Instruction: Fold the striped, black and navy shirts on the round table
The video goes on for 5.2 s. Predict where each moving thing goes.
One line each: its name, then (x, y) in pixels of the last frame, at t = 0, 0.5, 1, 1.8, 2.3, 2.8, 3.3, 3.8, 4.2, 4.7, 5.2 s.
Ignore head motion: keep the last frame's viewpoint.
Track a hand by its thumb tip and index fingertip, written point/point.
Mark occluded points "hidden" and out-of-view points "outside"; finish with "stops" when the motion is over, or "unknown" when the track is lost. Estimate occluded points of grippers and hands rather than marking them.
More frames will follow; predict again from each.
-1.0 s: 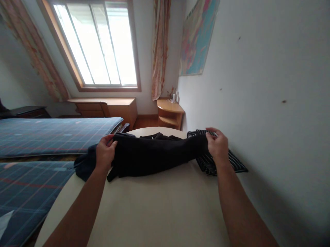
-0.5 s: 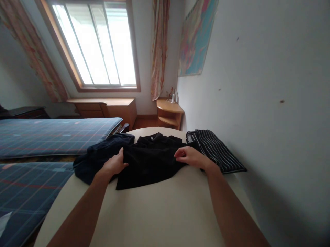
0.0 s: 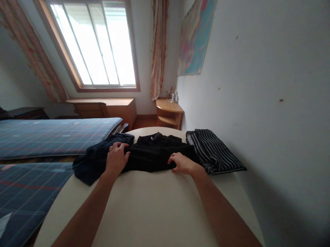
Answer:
black polo shirt: (154, 155) (156, 155) (157, 154) (156, 171) (156, 183) (154, 196) (151, 198) (150, 192) (151, 189) stops
left hand: (129, 152)/(128, 146) (146, 170)/(148, 170) (146, 162)/(147, 164) (150, 182)/(151, 183) (153, 200)/(157, 179) outside/(162, 217) (119, 165)/(120, 161) (117, 163)/(115, 163) (107, 133)/(108, 131) (109, 144)/(108, 142) (125, 153)/(123, 139)
right hand: (173, 172)/(168, 165) (173, 170)/(170, 166) (170, 170)/(169, 166) (166, 185)/(166, 182) (173, 232)/(174, 229) (171, 217)/(165, 191) outside/(168, 207) (154, 201)/(150, 180) (155, 203)/(152, 183) (156, 201)/(152, 182) (159, 191)/(156, 177)

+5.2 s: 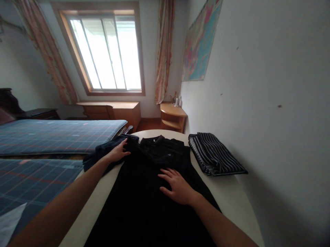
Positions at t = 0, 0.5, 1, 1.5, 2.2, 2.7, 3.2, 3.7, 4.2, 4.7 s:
black polo shirt: (154, 188) (154, 188) (153, 191) (151, 192) (155, 188) (152, 183) (152, 182) (152, 180) stops
left hand: (130, 153)/(128, 139) (118, 144)/(118, 143) (126, 154)/(126, 145) (132, 183)/(130, 168) (153, 164)/(151, 155) (153, 163)/(151, 154) (155, 163)/(155, 155) (137, 144)/(138, 143) (134, 144)/(134, 142) (133, 141)/(133, 141)
right hand: (161, 189)/(158, 176) (159, 196)/(156, 180) (148, 212)/(145, 188) (150, 207)/(149, 183) (175, 153)/(174, 150) (181, 140)/(182, 140) (163, 147)/(167, 144) stops

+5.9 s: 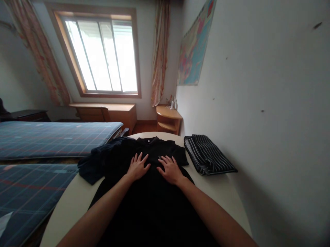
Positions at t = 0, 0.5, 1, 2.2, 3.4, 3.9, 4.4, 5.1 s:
black polo shirt: (152, 189) (153, 189) (153, 186) (153, 188) (153, 185) (152, 185) (152, 184) (149, 183)
right hand: (158, 168)/(158, 160) (171, 155)/(175, 150) (175, 155)/(178, 152) (176, 157)/(176, 154) (165, 158)/(164, 148) (164, 163)/(164, 162) (159, 167)/(161, 163) (170, 143)/(173, 146)

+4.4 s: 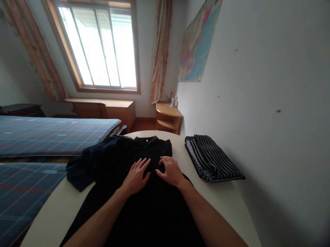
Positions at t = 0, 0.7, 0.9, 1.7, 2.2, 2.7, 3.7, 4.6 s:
right hand: (157, 171)/(159, 166) (169, 143)/(172, 146) (172, 140)/(173, 141) (164, 139)/(165, 139) (156, 145)/(160, 139) (180, 170)/(176, 161) (186, 168)/(183, 167) (165, 161)/(167, 152)

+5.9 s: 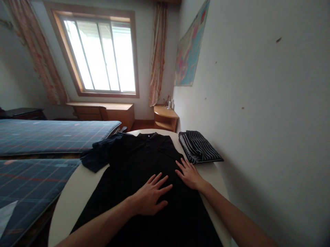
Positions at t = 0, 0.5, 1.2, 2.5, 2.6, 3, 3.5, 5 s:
black polo shirt: (148, 185) (148, 185) (147, 183) (142, 183) (142, 183) (140, 185) (140, 185) (139, 182)
left hand: (166, 205)/(174, 187) outside/(192, 213) (161, 179)/(165, 172) (161, 209)/(168, 198) (161, 216)/(169, 205) (157, 238)/(165, 226) outside (188, 244)/(193, 230)
right hand: (176, 171)/(176, 161) (176, 161)/(178, 154) (178, 152)/(175, 149) (155, 157)/(151, 155) (155, 157)/(152, 155) (156, 152)/(152, 151) (154, 153)/(148, 152) (159, 158)/(158, 153)

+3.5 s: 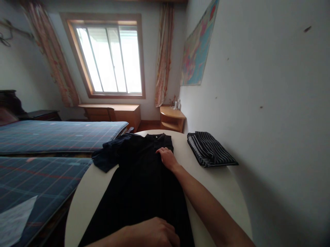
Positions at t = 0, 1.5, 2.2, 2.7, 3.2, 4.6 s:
black polo shirt: (148, 187) (150, 184) (152, 187) (151, 178) (151, 172) (153, 175)
left hand: outside outside/(207, 240) outside/(203, 223) (172, 172)/(176, 165) (168, 170)/(170, 158) (173, 220)/(190, 209)
right hand: (163, 155)/(156, 153) (168, 159)/(166, 154) (169, 164)/(169, 164) (177, 146)/(177, 148) (174, 142)/(176, 143) (164, 153)/(166, 148)

